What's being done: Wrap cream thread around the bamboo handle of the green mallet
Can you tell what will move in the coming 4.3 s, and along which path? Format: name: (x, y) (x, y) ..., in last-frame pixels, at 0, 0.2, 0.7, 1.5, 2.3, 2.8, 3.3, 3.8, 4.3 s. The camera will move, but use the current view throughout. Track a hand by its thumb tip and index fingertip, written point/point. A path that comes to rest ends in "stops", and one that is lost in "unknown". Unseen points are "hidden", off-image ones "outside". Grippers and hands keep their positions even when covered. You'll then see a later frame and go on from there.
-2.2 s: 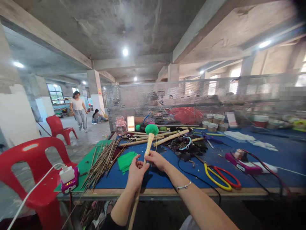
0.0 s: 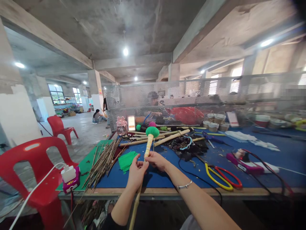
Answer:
cream thread: (153, 145) (154, 145) (154, 144) (154, 145) (155, 144) (155, 144) (154, 145) (152, 145) (144, 143)
left hand: (147, 161)/(140, 155) (147, 161)/(139, 154) (148, 162)/(139, 154) (148, 163)/(139, 154) (146, 160)/(137, 154) (146, 160)/(137, 154) (145, 160)/(137, 154) (146, 161)/(137, 154) (147, 162)/(145, 159)

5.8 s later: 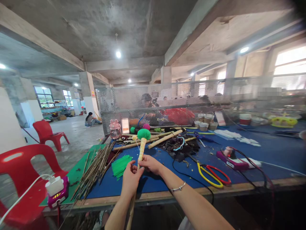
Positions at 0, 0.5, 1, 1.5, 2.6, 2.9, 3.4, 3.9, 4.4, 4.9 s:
left hand: (142, 167)/(136, 161) (142, 166)/(129, 157) (141, 165)/(138, 161) (141, 165)/(142, 165) (142, 165)/(141, 167) (142, 165)/(142, 169) (141, 165)/(134, 159) (141, 165)/(133, 157) stops

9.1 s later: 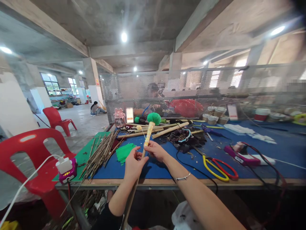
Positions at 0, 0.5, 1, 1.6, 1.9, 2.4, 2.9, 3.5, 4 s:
left hand: (147, 156)/(141, 147) (144, 151)/(144, 150) (151, 152)/(148, 158) (146, 150)/(144, 147) (149, 153)/(145, 150) (148, 156)/(143, 152) (146, 154)/(143, 150) (145, 152)/(139, 146) (144, 151)/(138, 145)

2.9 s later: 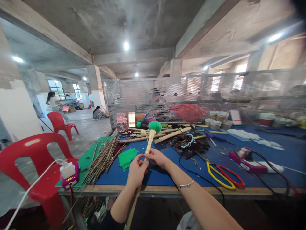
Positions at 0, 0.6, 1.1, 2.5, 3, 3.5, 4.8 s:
left hand: (149, 160)/(146, 156) (147, 158)/(141, 152) (146, 157)/(140, 150) (146, 157)/(139, 150) (146, 157)/(140, 151) (146, 157)/(139, 150) (149, 161)/(141, 152)

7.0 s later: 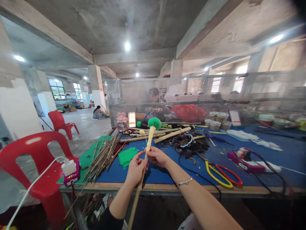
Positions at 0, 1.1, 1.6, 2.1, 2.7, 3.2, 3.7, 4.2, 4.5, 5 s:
left hand: (148, 158)/(145, 153) (149, 158)/(147, 160) (149, 158)/(149, 161) (147, 157)/(144, 154) (151, 161)/(147, 158) (150, 159)/(144, 154) (146, 154)/(142, 153) (147, 156)/(146, 158) (147, 157)/(141, 151) (146, 156)/(140, 150)

